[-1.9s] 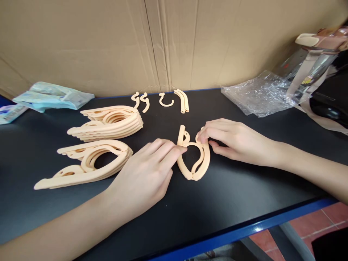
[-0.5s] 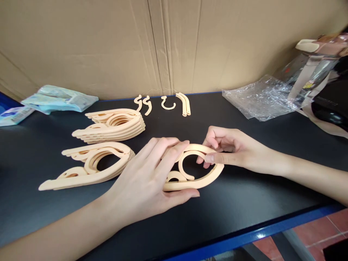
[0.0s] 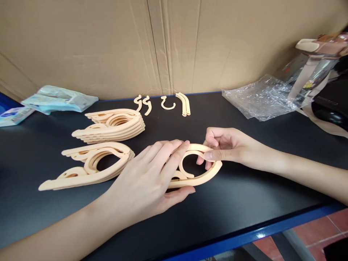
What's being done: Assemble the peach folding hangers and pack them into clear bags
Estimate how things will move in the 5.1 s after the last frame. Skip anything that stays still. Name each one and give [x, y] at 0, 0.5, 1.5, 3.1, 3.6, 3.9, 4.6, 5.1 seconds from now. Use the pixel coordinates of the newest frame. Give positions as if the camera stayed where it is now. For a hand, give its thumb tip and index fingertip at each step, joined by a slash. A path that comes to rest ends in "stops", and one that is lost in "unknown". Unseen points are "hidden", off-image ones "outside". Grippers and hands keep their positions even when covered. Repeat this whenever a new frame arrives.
folded peach hanger: [189, 166] [190, 166] hidden hidden hidden [86, 162] stops
right hand: [202, 155]/[220, 148] [202, 154]/[221, 147] [204, 140]/[205, 146] [203, 148]/[205, 150] [204, 149]/[206, 151] [203, 150]/[205, 153] [202, 150]/[202, 153] [191, 135]/[192, 138]

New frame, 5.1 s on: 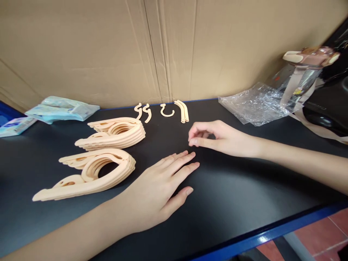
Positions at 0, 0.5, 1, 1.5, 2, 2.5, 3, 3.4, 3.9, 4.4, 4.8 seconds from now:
peach notched hanger end piece: [139, 111] [138, 112] [153, 125] [188, 159] [191, 163] [191, 164] [189, 161] stops
peach notched hanger end piece: [148, 112] [146, 106] [158, 119] [188, 149] [192, 153] [193, 158] [192, 158] [191, 158] [204, 187] stops
peach hanger hook: [166, 113] [166, 113] [166, 113] [166, 113] [166, 113] [166, 113] [163, 114] [162, 122] [163, 140] [164, 140] [168, 147]
peach curved hanger arm: [181, 109] [181, 109] [181, 109] [181, 109] [181, 109] [181, 109] [181, 109] [181, 109] [180, 111] [178, 115] [184, 130]
peach curved hanger arm: [185, 109] [185, 109] [185, 109] [185, 109] [185, 109] [185, 109] [185, 109] [185, 109] [184, 110] [180, 112] [186, 126]
left hand: [189, 189]/[200, 167] [188, 188]/[199, 166] [190, 188]/[198, 171] [166, 161]/[183, 148] [180, 166]/[181, 155] [181, 164]/[184, 158] [179, 164]/[179, 163] [182, 170]/[182, 163] [183, 182]/[192, 175] [183, 171]/[179, 147] [185, 174]/[186, 152]
right hand: [190, 142]/[191, 144] [157, 119]/[135, 118] [179, 133]/[161, 135] [219, 168]/[203, 173] [211, 168]/[203, 165] [213, 173]/[204, 170] [177, 126]/[169, 119] [172, 131]/[165, 130] [182, 109]/[184, 105] [182, 121]/[179, 111] [196, 136]/[192, 125]

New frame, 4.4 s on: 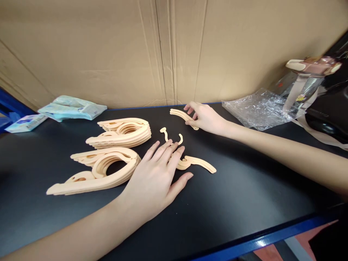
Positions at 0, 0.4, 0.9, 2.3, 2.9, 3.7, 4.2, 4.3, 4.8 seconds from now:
peach hanger hook: [171, 141] [176, 147] [181, 154] [195, 175] [197, 163] [215, 131] [217, 140] [218, 141] [218, 148]
peach curved hanger arm: [184, 117] [191, 132] [196, 141] [194, 149] [201, 148] [203, 147] [200, 149] [200, 150] [208, 167]
peach curved hanger arm: [185, 115] [192, 128] [199, 137] stops
left hand: [189, 171]/[185, 148] [191, 174]/[193, 153] [176, 157]/[182, 144] [190, 173]/[187, 170] [181, 166]/[188, 166] [191, 168]/[191, 165] [189, 165]/[188, 162] [189, 166]/[188, 159] [192, 167]/[194, 151]
right hand: [187, 123]/[185, 113] [201, 138]/[198, 127] [205, 145]/[201, 136] [205, 165]/[195, 167] [215, 148]/[203, 153] [213, 138]/[212, 140] [211, 151]/[218, 147] [211, 153]/[217, 149] [208, 161]/[218, 158]

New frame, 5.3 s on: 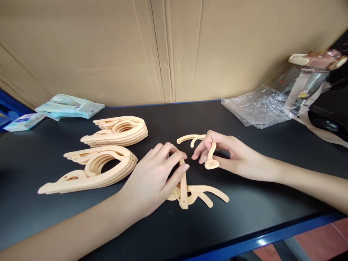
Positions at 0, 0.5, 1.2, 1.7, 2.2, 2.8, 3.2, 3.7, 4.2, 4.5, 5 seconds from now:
peach hanger hook: [210, 148] [205, 141] [203, 134] [205, 133] [205, 134] [204, 136] [203, 138] [195, 153] [204, 138] [204, 140] [203, 145]
peach curved hanger arm: [183, 183] [177, 175] [177, 157] [176, 156] [177, 163] [179, 165] [180, 166] [186, 164] [179, 166] stops
left hand: [185, 164]/[187, 163] [179, 174]/[185, 162] [181, 161]/[185, 153] [179, 159]/[181, 159] [184, 164]/[185, 168] [186, 167]/[186, 174] [186, 167]/[185, 176] [190, 164]/[192, 170] [193, 167]/[188, 176] [193, 166]/[190, 174] [197, 171]/[189, 176]
right hand: [202, 160]/[208, 159] [197, 157]/[199, 153] [200, 154]/[196, 151] [202, 144]/[195, 134] [202, 146]/[196, 137] [204, 147]/[196, 135] [202, 150]/[194, 140] [195, 170]/[192, 160] [206, 152]/[197, 136] [206, 153]/[203, 141] [204, 159]/[205, 148]

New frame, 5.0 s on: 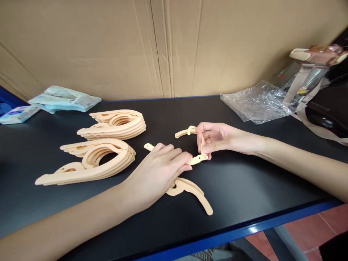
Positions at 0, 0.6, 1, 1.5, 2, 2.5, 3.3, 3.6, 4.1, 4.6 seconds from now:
peach hanger hook: [201, 139] [193, 135] [189, 135] [177, 127] [179, 128] [179, 128] [171, 128] [169, 130] [172, 126] [168, 129]
peach curved hanger arm: [178, 160] [180, 164] [177, 164] [171, 157] [171, 159] [167, 164] [164, 173] [166, 174] [169, 163] [163, 170]
peach curved hanger arm: [194, 131] [194, 131] [199, 132] [205, 119] [202, 142] [201, 143] [200, 147] [199, 152] [195, 166] [201, 155]
left hand: [194, 164]/[186, 169] [186, 164]/[188, 164] [187, 162]/[189, 146] [181, 154]/[181, 137] [185, 158]/[186, 144] [184, 146]/[186, 146] [183, 145]/[184, 155] [187, 154]/[181, 153] [188, 157]/[180, 149] [174, 136]/[178, 149]
right hand: [201, 153]/[203, 142] [199, 139]/[196, 125] [198, 134]/[193, 131] [204, 124]/[210, 122] [194, 149]/[203, 145] [194, 147]/[199, 141] [193, 151]/[200, 144] [192, 159]/[200, 151] [189, 174]/[202, 163] [194, 164]/[202, 155]

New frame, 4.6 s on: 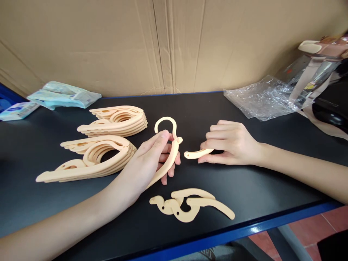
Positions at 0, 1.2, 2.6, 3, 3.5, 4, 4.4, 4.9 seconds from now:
peach hanger hook: [170, 125] [170, 128] [175, 131] [172, 130] [174, 131] [175, 130] [178, 129] [179, 129]
peach curved hanger arm: [166, 167] [168, 167] [171, 177] [166, 177] [168, 177] [168, 175] stops
left hand: [177, 132]/[181, 146] [183, 134]/[180, 169] [192, 144]/[193, 153] [188, 143]/[190, 151] [191, 146]/[193, 147] [190, 147]/[193, 150] [191, 148]/[195, 148] [192, 149]/[197, 150]
right hand: [197, 162]/[205, 152] [196, 152]/[200, 144] [197, 151]/[198, 144] [197, 148]/[199, 141] [198, 150]/[200, 144] [198, 155]/[199, 146] [197, 157]/[200, 148] [197, 158]/[201, 149]

